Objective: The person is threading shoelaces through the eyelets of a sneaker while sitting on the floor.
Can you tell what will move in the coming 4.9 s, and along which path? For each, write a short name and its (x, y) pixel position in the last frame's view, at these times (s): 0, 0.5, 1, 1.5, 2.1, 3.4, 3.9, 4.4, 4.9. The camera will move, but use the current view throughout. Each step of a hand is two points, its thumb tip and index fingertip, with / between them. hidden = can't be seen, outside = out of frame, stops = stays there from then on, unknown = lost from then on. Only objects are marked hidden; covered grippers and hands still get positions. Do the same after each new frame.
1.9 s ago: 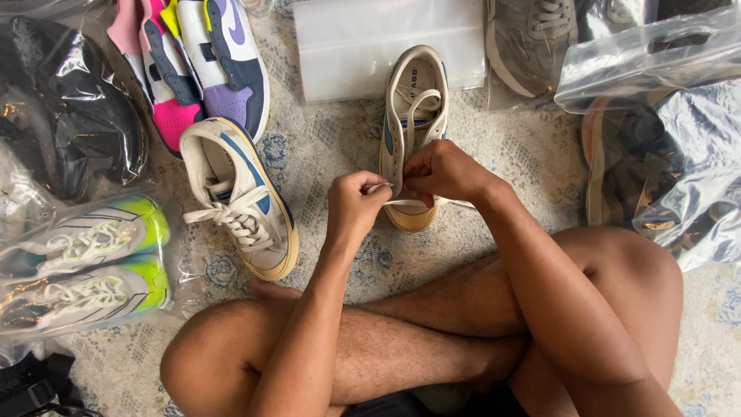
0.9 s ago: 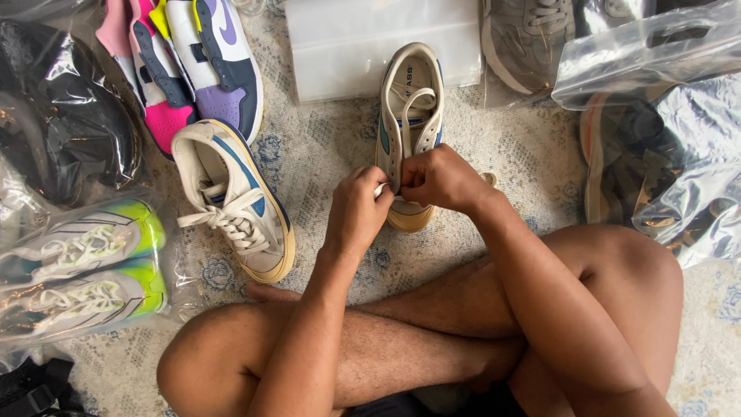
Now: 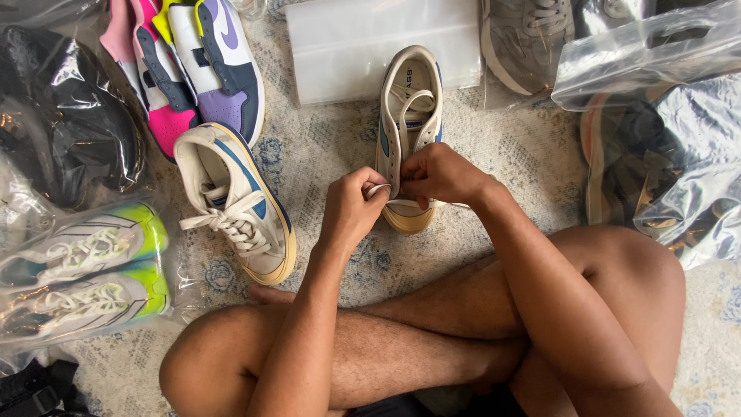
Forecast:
white flat shoelace: (399, 202) (394, 201) (395, 200) (404, 205) (392, 205) (424, 177) (427, 180) (431, 178) (435, 197)
left hand: (386, 194)/(385, 190) (377, 181)/(379, 180) (375, 189)/(373, 177) (378, 192)/(377, 183) (384, 184)/(382, 181) (395, 195)/(388, 192) (399, 196)/(389, 194) (379, 198)/(381, 197) (386, 197)/(383, 193)
right hand: (401, 193)/(397, 192) (402, 192)/(401, 189) (403, 190)/(399, 189) (418, 185)/(418, 179) (396, 223)/(398, 211) (448, 170)/(458, 190) (461, 170)/(467, 204) (485, 169)/(486, 200) (480, 168)/(515, 218)

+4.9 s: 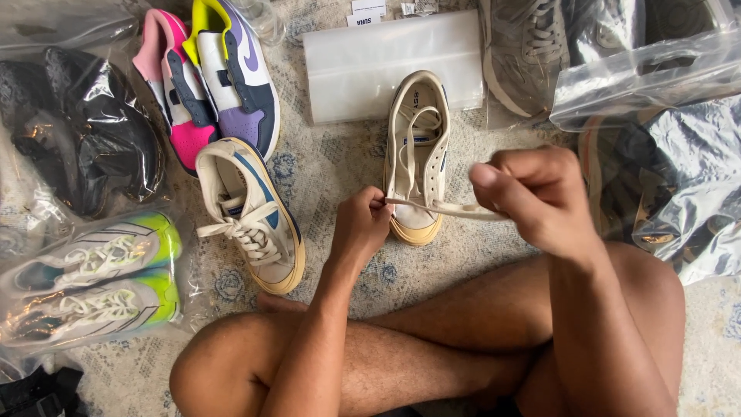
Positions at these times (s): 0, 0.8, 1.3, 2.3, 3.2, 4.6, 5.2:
white flat shoelace: (438, 207) (400, 199) (397, 199) (402, 203) (426, 200) (410, 159) (416, 152)
left hand: (391, 209)/(388, 205) (384, 209)/(386, 204) (378, 208)/(384, 203) (384, 213)/(380, 201) (409, 209)/(416, 195) (384, 200)/(392, 205) (393, 199)/(396, 200)
right hand: (478, 176)/(510, 223) (402, 204)/(397, 193) (400, 204)/(402, 202) (405, 189)/(405, 182) (464, 199)/(448, 181) (434, 209)/(432, 205) (415, 200)/(420, 196)

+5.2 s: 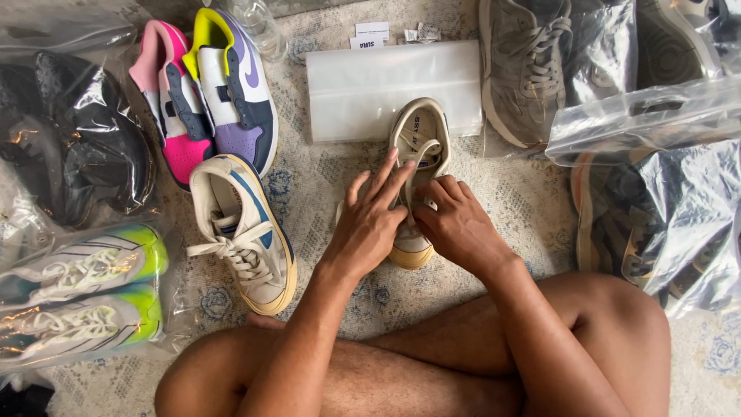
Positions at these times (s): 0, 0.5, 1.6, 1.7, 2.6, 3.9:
left hand: (393, 217)/(396, 218) (398, 196)/(397, 205) (403, 213)/(400, 210) (406, 210)/(404, 208) (404, 195)/(404, 190) (398, 215)/(398, 210)
right hand: (414, 219)/(419, 214) (413, 209)/(426, 206) (420, 198)/(425, 192) (419, 197)/(424, 190) (414, 199)/(420, 191) (431, 213)/(446, 216)

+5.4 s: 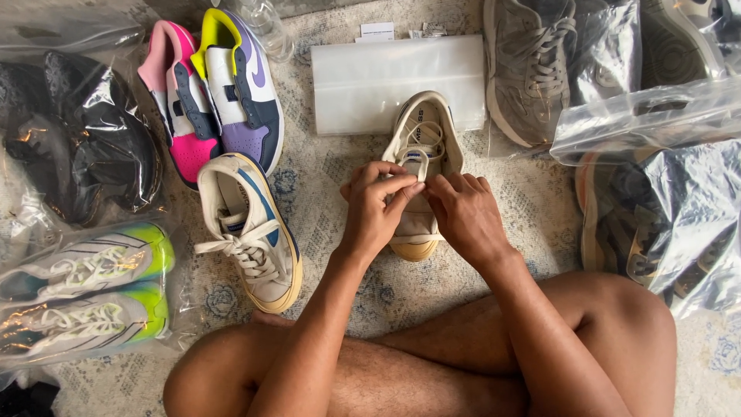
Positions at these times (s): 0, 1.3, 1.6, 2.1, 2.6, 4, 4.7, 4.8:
white flat shoelace: (419, 169) (421, 177) (417, 186) (418, 182) (420, 174) (427, 186) stops
left hand: (423, 185)/(419, 182) (400, 215)/(400, 209) (391, 214)/(390, 213) (396, 199)/(395, 200) (393, 184)/(391, 186) (412, 209)/(407, 204) (400, 219)/(398, 215) (400, 218)/(398, 215)
right hand: (429, 194)/(434, 192) (434, 215)/(438, 218) (441, 217)/(447, 216) (444, 208)/(445, 202) (449, 192)/(452, 192) (430, 213)/(434, 208) (443, 221)/(446, 219) (439, 222)/(441, 219)

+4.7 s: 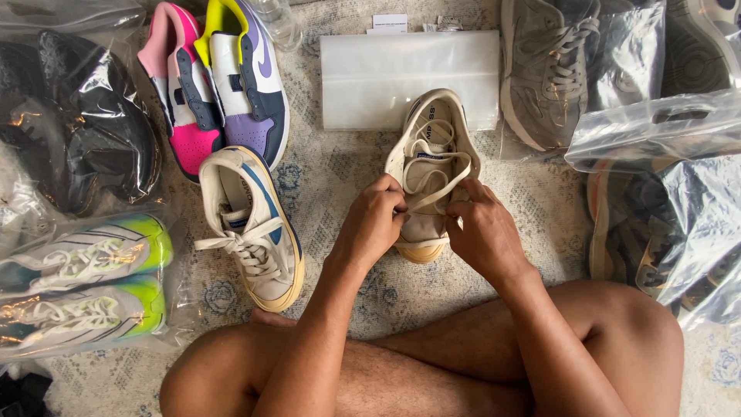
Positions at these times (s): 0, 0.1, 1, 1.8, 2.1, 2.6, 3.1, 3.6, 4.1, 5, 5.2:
left hand: (404, 218)/(402, 213) (404, 216)/(402, 213) (404, 216)/(403, 212) (409, 213)/(406, 211) (424, 204)/(421, 200) (402, 212)/(405, 211) (404, 213)/(403, 211) (419, 204)/(417, 197) (391, 235)/(399, 228) (409, 217)/(407, 205) (409, 216)/(404, 207)
right hand: (448, 221)/(451, 218) (444, 222)/(447, 219) (441, 217)/(443, 216) (440, 214)/(443, 212) (435, 206)/(437, 200) (444, 215)/(452, 222) (442, 207)/(445, 215) (434, 202)/(439, 199) (445, 241)/(434, 230) (434, 218)/(446, 214) (442, 212)/(443, 211)

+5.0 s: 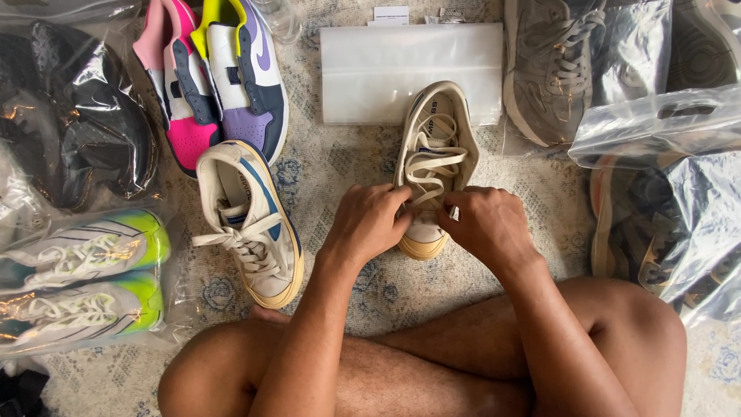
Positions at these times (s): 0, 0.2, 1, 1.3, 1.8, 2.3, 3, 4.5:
left hand: (412, 213)/(410, 201) (412, 212)/(406, 202) (407, 214)/(409, 212) (424, 211)/(418, 215) (424, 200)/(429, 196) (426, 206)/(427, 203) (430, 219)/(436, 210) (422, 209)/(418, 199)
right hand: (437, 214)/(449, 210) (445, 209)/(446, 207) (443, 217)/(453, 218) (444, 210)/(445, 211) (432, 212)/(436, 207) (430, 216)/(430, 211) (443, 237)/(460, 195) (434, 228)/(442, 210)

